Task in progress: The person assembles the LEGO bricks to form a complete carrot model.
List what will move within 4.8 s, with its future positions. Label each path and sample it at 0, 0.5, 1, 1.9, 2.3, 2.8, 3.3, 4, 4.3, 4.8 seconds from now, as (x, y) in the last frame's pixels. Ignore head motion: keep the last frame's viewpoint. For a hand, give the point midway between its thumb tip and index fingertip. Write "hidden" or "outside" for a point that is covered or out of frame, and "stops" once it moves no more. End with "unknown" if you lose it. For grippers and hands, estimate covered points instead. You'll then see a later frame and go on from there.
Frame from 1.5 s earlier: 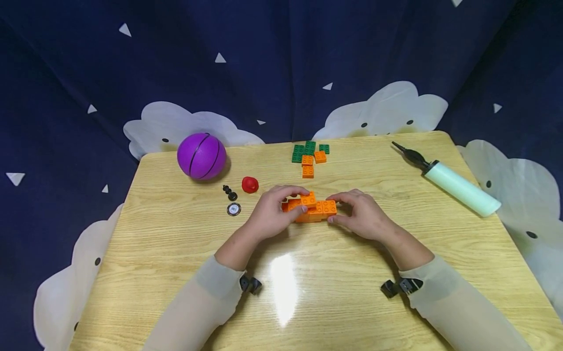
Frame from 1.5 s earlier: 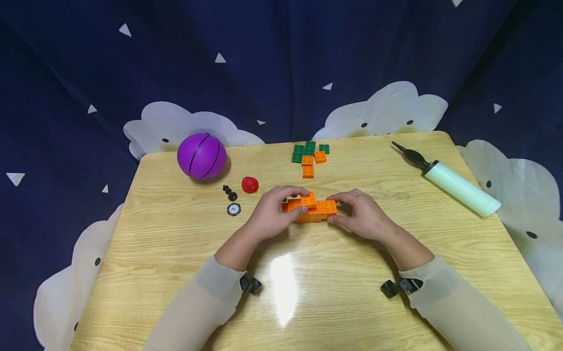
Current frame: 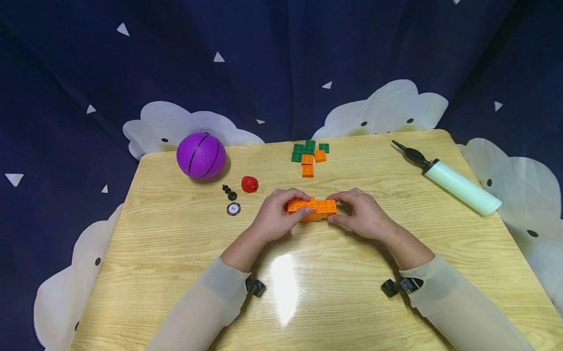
left hand: (313, 205) (313, 206) (311, 206) (287, 210) stops
right hand: (330, 209) (330, 210) (331, 210) (327, 209) (330, 207) (328, 194) (322, 188) (315, 177) stops

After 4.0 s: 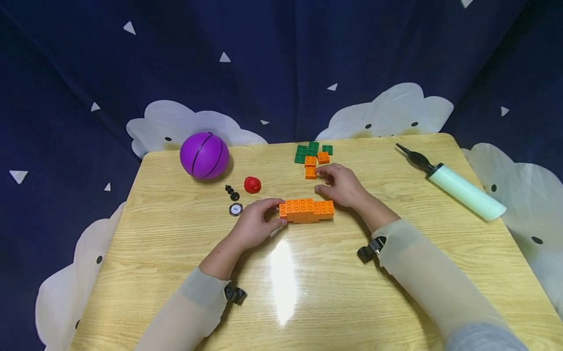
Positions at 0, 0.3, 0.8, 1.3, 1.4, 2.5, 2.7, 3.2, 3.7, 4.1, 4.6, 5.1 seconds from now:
small orange LEGO brick: (311, 173) (310, 172) (313, 178) (316, 182) (316, 182) (326, 189) (327, 191) (323, 199) (321, 204) stops
right hand: (318, 179) (317, 177) (319, 181) (321, 182) (321, 183) (328, 188) (328, 191) (324, 199) (322, 204) stops

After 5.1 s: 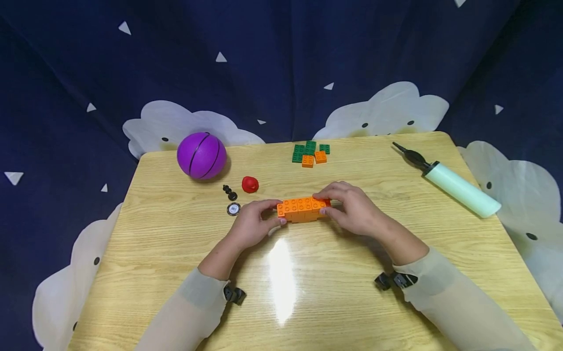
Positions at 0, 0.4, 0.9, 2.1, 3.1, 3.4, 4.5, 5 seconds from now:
small orange LEGO brick: (320, 156) (320, 156) (320, 156) (320, 156) (320, 156) (320, 156) (324, 169) (323, 173)
right hand: (320, 204) (319, 205) (318, 206) (323, 176) (323, 164) (322, 160) (328, 170) (327, 173)

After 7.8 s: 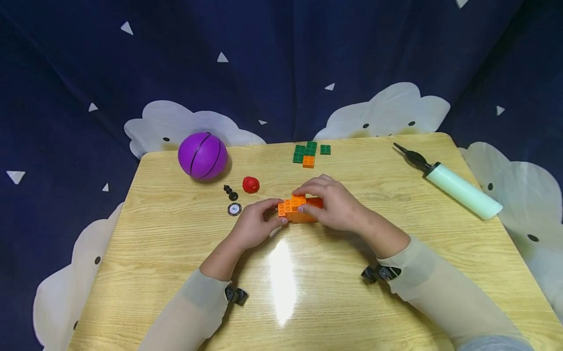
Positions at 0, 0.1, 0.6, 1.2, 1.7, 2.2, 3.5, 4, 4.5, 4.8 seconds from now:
right hand: (299, 202) (299, 202) (300, 202) (300, 203) (298, 204) (300, 204) (308, 175) (311, 167) stops

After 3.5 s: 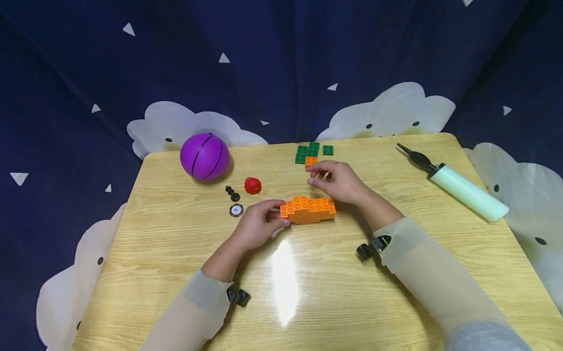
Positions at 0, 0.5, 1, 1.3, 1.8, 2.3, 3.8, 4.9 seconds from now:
small orange LEGO brick: (311, 161) (311, 161) (311, 162) (311, 162) (313, 165) (315, 169) (317, 187) (315, 201)
right hand: (310, 176) (313, 167) (313, 163) (313, 163) (315, 166) (318, 168) (319, 184) (317, 203)

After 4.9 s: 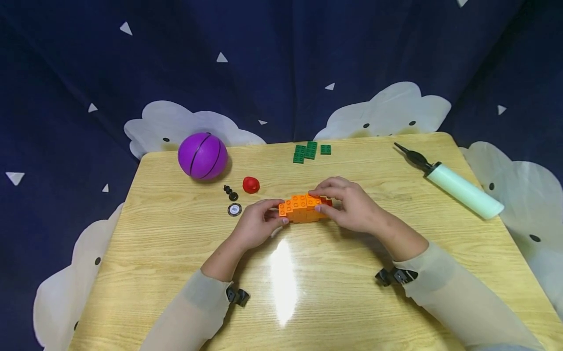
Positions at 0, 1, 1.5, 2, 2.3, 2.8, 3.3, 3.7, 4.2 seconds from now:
right hand: (315, 202) (315, 203) (315, 202) (318, 188) (318, 183) (322, 171) (324, 158) (329, 154) (330, 161)

